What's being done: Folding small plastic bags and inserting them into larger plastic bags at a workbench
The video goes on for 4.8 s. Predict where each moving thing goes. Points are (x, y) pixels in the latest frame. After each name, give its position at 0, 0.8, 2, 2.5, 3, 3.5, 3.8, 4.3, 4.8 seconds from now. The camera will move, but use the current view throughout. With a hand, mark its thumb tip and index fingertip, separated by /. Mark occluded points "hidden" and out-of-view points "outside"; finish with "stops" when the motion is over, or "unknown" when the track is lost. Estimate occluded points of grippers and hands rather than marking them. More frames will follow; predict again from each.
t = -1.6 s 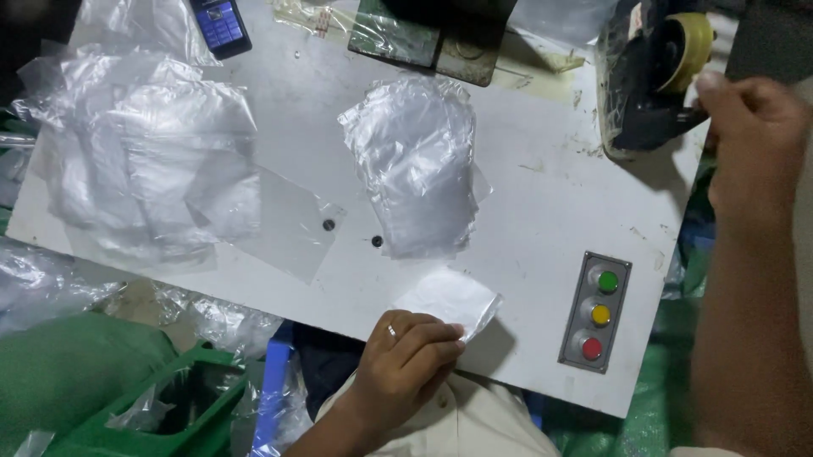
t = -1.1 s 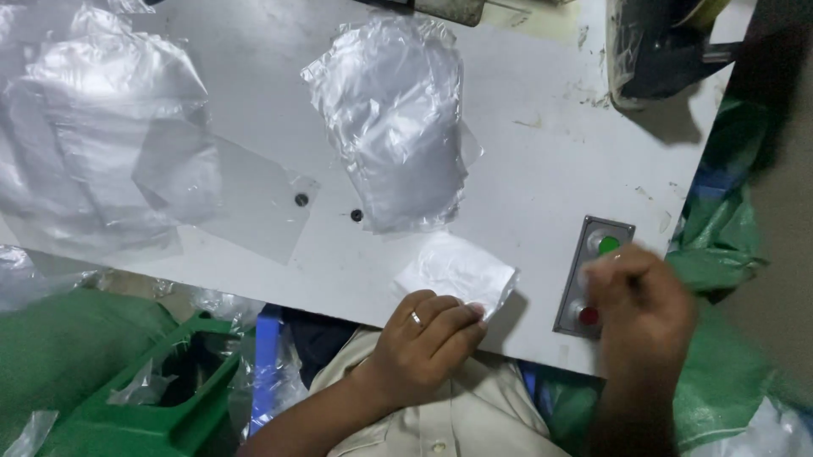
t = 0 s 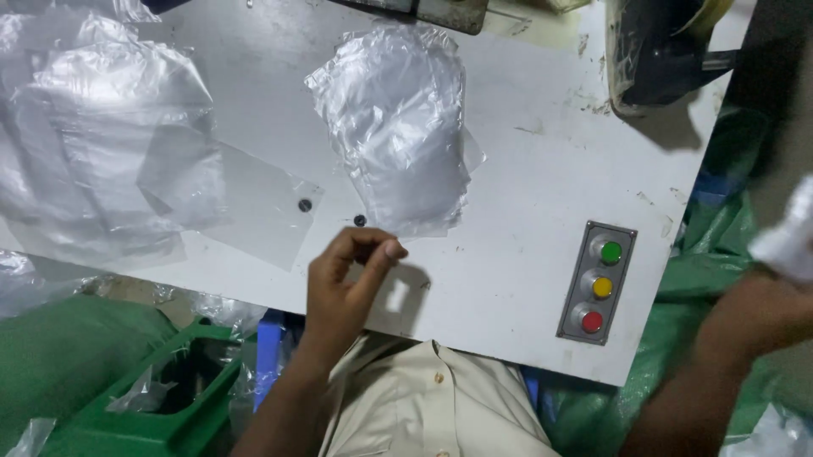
stack of small clear plastic bags: (398, 127) (439, 165) (523, 249) (441, 306) (467, 281) (464, 294) (446, 281) (405, 283) (437, 298)
clear plastic outer bag: (235, 199) (235, 199) (235, 199) (235, 199) (240, 200) (280, 208) (368, 266) (391, 263) (409, 286)
left hand: (393, 246)/(393, 241) (429, 188)/(406, 159) (446, 288)/(454, 284) (419, 305)/(432, 249) (309, 235)/(277, 236) (328, 260)/(325, 258) (346, 260)/(365, 287) (421, 285)/(408, 296) (495, 332)/(478, 329)
right hand: (742, 249)/(780, 227) (485, 268)/(573, 172) (539, 259)/(543, 232) (446, 309)/(446, 295) (448, 290)/(465, 252) (445, 309)/(471, 280) (430, 292)/(439, 278) (428, 323)/(419, 284) (468, 321)/(456, 318)

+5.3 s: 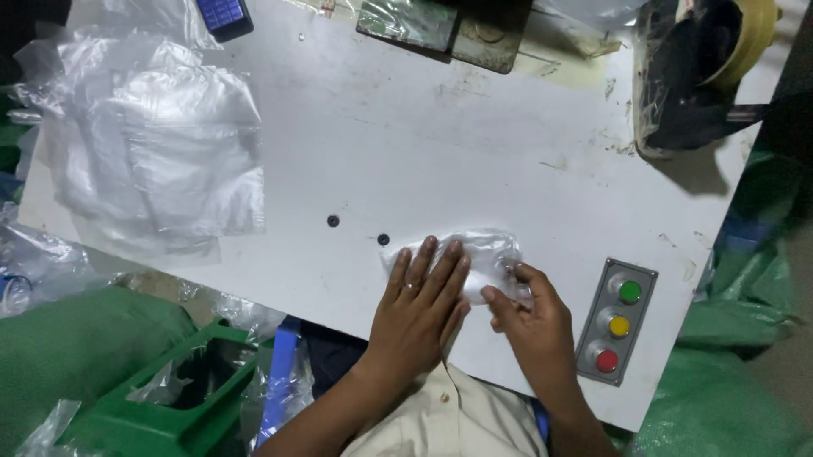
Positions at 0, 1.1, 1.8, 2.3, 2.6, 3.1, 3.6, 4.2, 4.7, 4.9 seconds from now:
stack of small clear plastic bags: (464, 267) (438, 293) (454, 342) (465, 329) (443, 266) (472, 276) (507, 314) (525, 299) hidden hidden
clear plastic outer bag: (457, 267) (437, 290) (454, 342) (468, 330) (444, 267) (475, 277) (510, 315) (528, 300) hidden hidden
left hand: (469, 306)/(470, 259) (416, 280)/(424, 274) (433, 317)/(442, 308) (432, 307)/(433, 304) (441, 298)/(434, 295) (492, 322)/(485, 320) (475, 291)/(465, 289) (477, 311)/(472, 281) (481, 222)/(477, 222) (492, 146)/(478, 165)
right hand: (496, 291)/(508, 263) (433, 360)/(435, 324) (474, 326)/(474, 317) (611, 239)/(619, 226) (762, 57)/(741, 99) (586, 256)/(585, 278) (522, 300)/(558, 325) (554, 315)/(568, 297) (757, 300)/(770, 290) (634, 243)/(627, 220)

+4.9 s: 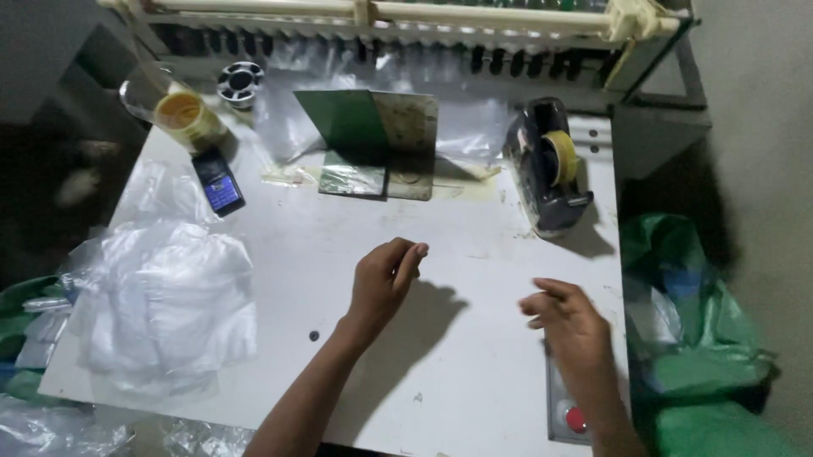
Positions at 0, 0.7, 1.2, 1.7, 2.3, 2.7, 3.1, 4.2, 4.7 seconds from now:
stack of small clear plastic bags: (286, 117) (286, 117) (286, 117) (286, 117) (279, 89) (354, 211) (383, 308) (373, 291) (373, 291)
stack of small clear plastic bags: (470, 131) (470, 131) (470, 131) (470, 131) (483, 104) (511, 226) (511, 294) outside (438, 379)
left hand: (421, 250)/(417, 265) (399, 236)/(401, 246) (401, 237)/(398, 251) (262, 147)/(252, 158) (286, 109)/(275, 114) (329, 228)/(333, 211) (373, 292)/(321, 241) outside (378, 434)/(375, 445)
right hand: (538, 299)/(534, 285) (367, 300)/(379, 323) (380, 297)/(384, 322) (513, 158)/(510, 175) (468, 113)/(499, 113) (527, 242)/(563, 223) (553, 320)/(571, 297) outside (468, 395)/(479, 393)

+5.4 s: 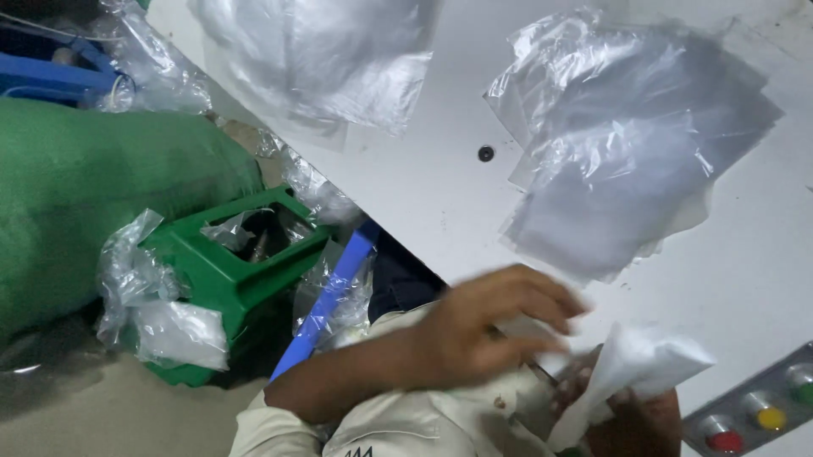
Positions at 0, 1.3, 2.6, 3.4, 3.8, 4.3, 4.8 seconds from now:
stack of small clear plastic bags: (635, 374) (609, 327) (687, 312) (618, 367) (613, 367) (682, 373) (668, 323)
clear plastic outer bag: hidden (525, 265) (663, 306) (606, 364) (602, 366) (665, 369) (661, 319)
left hand: (543, 343)/(558, 301) (527, 248)/(520, 264) (630, 329)/(659, 307) (603, 330)/(622, 325) (618, 324)/(609, 320) (661, 377)/(664, 370) (673, 387)/(655, 391)
right hand: (625, 380)/(610, 347) (590, 322)/(607, 313) (678, 338)/(707, 315) (631, 361)/(641, 345) (646, 355)/(641, 341) outside outside

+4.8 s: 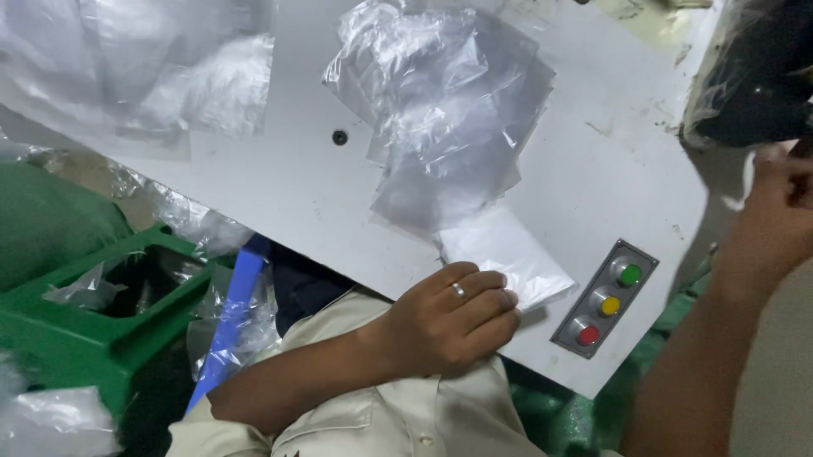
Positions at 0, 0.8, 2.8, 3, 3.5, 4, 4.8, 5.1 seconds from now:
stack of small clear plastic bags: (447, 112) (447, 112) (496, 296) (484, 305) (527, 304) (482, 289) (475, 306) (476, 278)
stack of small clear plastic bags: (506, 258) (554, 301) (649, 217) stops
clear plastic outer bag: (506, 258) (554, 301) (649, 217) stops
clear plastic outer bag: hidden hidden hidden hidden (172, 20) (412, 248) (423, 263) (441, 263)
left hand: (517, 308)/(508, 317) (553, 305)/(550, 294) (455, 328)/(445, 295) (445, 322)/(457, 295) (185, 57)/(193, 104) (428, 240)/(438, 262) (511, 294)/(490, 287) (544, 315)/(516, 309)
right hand: (772, 149)/(756, 170) (566, 318)/(572, 280) (499, 288)/(525, 254) (483, 312)/(481, 273) (513, 308)/(516, 282) (463, 297)/(467, 283) (485, 279)/(493, 241) (487, 304)/(476, 311)

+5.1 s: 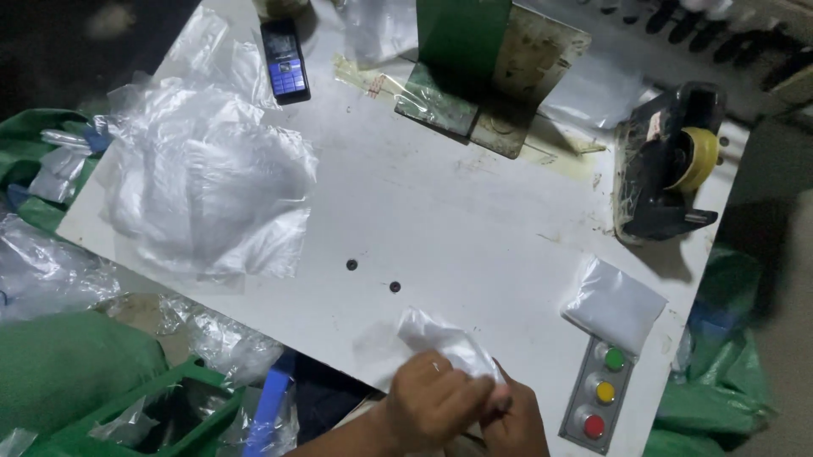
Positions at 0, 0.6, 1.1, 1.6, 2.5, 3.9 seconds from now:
stack of small clear plastic bags: (460, 362) (474, 376) (477, 340) (469, 333) (457, 384) (471, 306)
clear plastic outer bag: (432, 352) (455, 371) (475, 340) (469, 333) (457, 384) (471, 306)
left hand: (503, 382)/(486, 380) (539, 421)/(522, 417) (471, 359)/(476, 315) (469, 314)/(473, 290) (455, 351)/(442, 346) (491, 346)/(486, 348)
right hand: (480, 390)/(471, 396) (510, 374)/(514, 355) (500, 351)/(501, 349) (484, 359)/(533, 316) (472, 373)/(475, 352) (532, 330)/(528, 348)

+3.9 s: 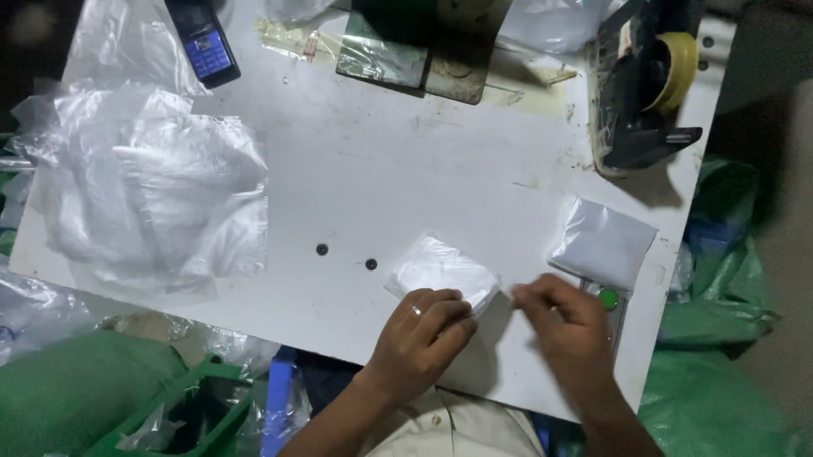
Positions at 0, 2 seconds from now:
stack of small clear plastic bags: (445, 277) (743, 264)
stack of small clear plastic bags: (601, 244) (748, 261)
clear plastic outer bag: (601, 244) (748, 261)
clear plastic outer bag: (445, 277) (743, 264)
left hand: (470, 315)/(465, 318) (435, 256)/(433, 253)
right hand: (513, 291)/(512, 309) (741, 300)/(789, 309)

